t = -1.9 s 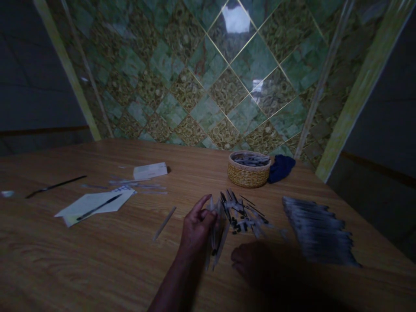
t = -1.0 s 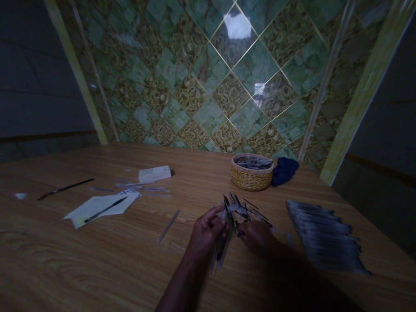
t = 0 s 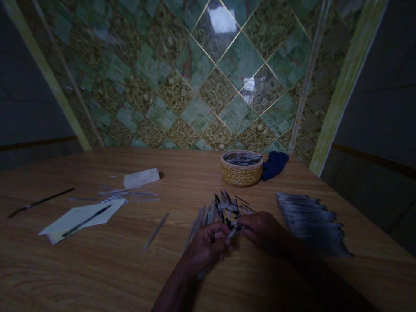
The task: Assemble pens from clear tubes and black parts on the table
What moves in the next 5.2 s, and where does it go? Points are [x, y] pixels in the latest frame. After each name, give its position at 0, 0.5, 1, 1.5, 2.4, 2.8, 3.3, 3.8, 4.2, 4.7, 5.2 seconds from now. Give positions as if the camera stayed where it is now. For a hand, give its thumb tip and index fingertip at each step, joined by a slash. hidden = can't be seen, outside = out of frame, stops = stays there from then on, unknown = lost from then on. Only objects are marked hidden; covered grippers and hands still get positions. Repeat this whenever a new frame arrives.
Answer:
clear pen with black tip: [222, 247] [226, 247] [229, 253] [225, 252] [225, 255] [229, 256] [229, 255] [230, 252] stops
left hand: [234, 241]/[233, 239] [234, 243]/[235, 245] [235, 253]/[237, 253] [234, 249]/[235, 251] [232, 254]/[234, 251] [234, 260]/[234, 254] [234, 259]/[234, 253] [234, 257]/[234, 253] stops
right hand: [244, 231]/[241, 233] [245, 235]/[243, 236] [248, 244]/[244, 250] [241, 244]/[238, 245] [239, 245]/[241, 249] [237, 245]/[249, 254] [238, 247]/[243, 252] [238, 246]/[243, 249] [238, 243]/[246, 250] [237, 245]/[244, 249] [237, 241]/[248, 250]

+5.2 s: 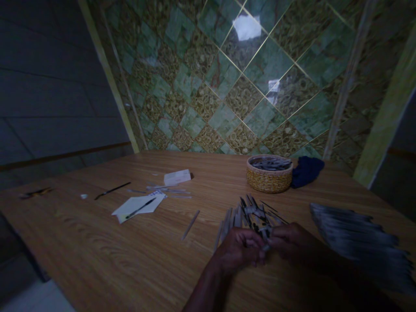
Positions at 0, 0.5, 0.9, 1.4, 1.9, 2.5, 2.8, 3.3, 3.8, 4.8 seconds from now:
clear pen with black tip: [262, 251] [262, 252] [264, 252] [267, 248] [265, 240] [253, 251] [271, 240] [334, 202] [332, 203] [323, 226]
left hand: [269, 255]/[266, 252] [271, 257]/[266, 253] [275, 261]/[268, 256] [267, 255]/[265, 259] [269, 248]/[260, 251] [267, 240]/[260, 246] [263, 229]/[259, 244] [253, 221]/[245, 233] [250, 220]/[240, 233] [270, 247]/[279, 249]
right hand: [268, 242]/[280, 254] [270, 246]/[276, 252] [269, 241]/[283, 252] [273, 233]/[284, 245] [273, 219]/[282, 235] [268, 239]/[262, 236] [291, 234]/[285, 235] [348, 207]/[343, 210] [345, 206]/[341, 210] [335, 223]/[308, 219]

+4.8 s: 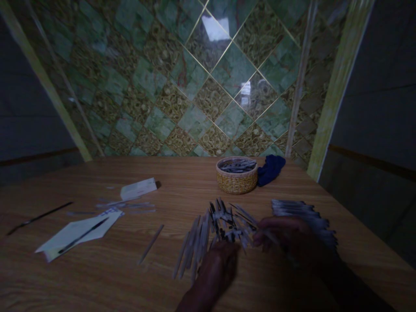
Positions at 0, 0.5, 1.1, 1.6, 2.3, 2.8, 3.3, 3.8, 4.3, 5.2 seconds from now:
clear pen with black tip: [268, 235] [273, 219] [259, 231] [254, 235] [252, 242] [248, 253] [245, 253] [244, 255] [245, 250] [250, 251]
left hand: [233, 257]/[242, 257] [244, 245]/[244, 243] [247, 252]/[239, 256] [246, 255]/[239, 257] [249, 261]/[245, 261] [253, 269]/[253, 274] [247, 274]/[251, 275] [247, 274]/[250, 275] [247, 272]/[243, 271] [246, 258]/[245, 269]
right hand: [276, 232]/[258, 229] [276, 254]/[264, 225] [268, 216]/[266, 226] [262, 221]/[263, 236] [256, 233]/[258, 248] [249, 248]/[250, 257] [247, 250]/[246, 257] [247, 249]/[248, 255] [246, 244]/[247, 250] [259, 243]/[258, 248]

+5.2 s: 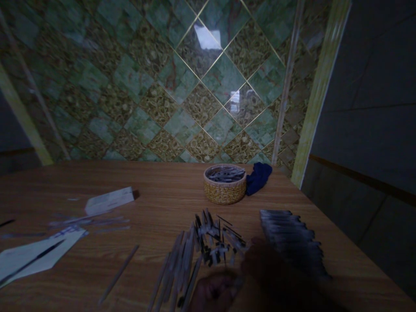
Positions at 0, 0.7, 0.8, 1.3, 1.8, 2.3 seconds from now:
clear pen with black tip: [240, 277] [276, 214] [276, 215] stops
right hand: [250, 263]/[248, 269] [285, 216]/[280, 221] [285, 217]/[280, 220] [244, 257]/[241, 268] [226, 285]/[227, 298] [228, 287]/[225, 298]

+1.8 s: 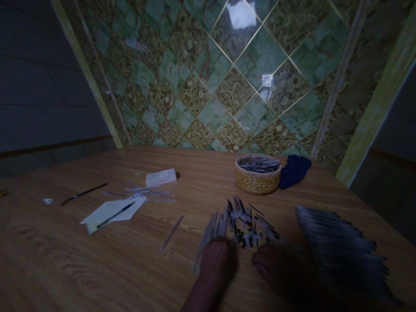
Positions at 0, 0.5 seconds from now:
left hand: [231, 249]/[230, 254] [236, 258]/[236, 262]

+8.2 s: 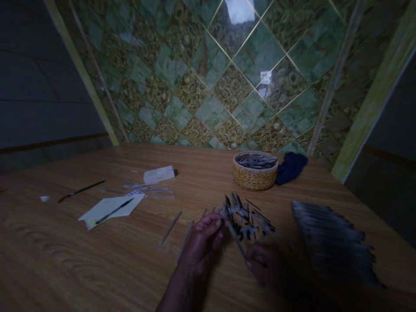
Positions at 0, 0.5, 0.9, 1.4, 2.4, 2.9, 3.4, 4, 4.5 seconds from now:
clear pen tube: [239, 244] [238, 245] [238, 246] [237, 246] [240, 251] [244, 253] [247, 261] [245, 261] [247, 253]
left hand: [224, 222]/[220, 220] [227, 225]/[224, 221] [229, 226]/[225, 222] [230, 227]/[226, 223] [232, 229]/[229, 227] [244, 238]/[238, 219] [258, 255]/[258, 235] [260, 256]/[256, 258] [256, 248]/[253, 263]
right hand: [247, 265]/[252, 268] [248, 267]/[252, 270] [248, 268]/[252, 273] [248, 269]/[252, 272] [248, 272]/[251, 276] [247, 267]/[250, 270] [259, 232]/[258, 240] [258, 239]/[256, 243] [260, 237]/[259, 241]

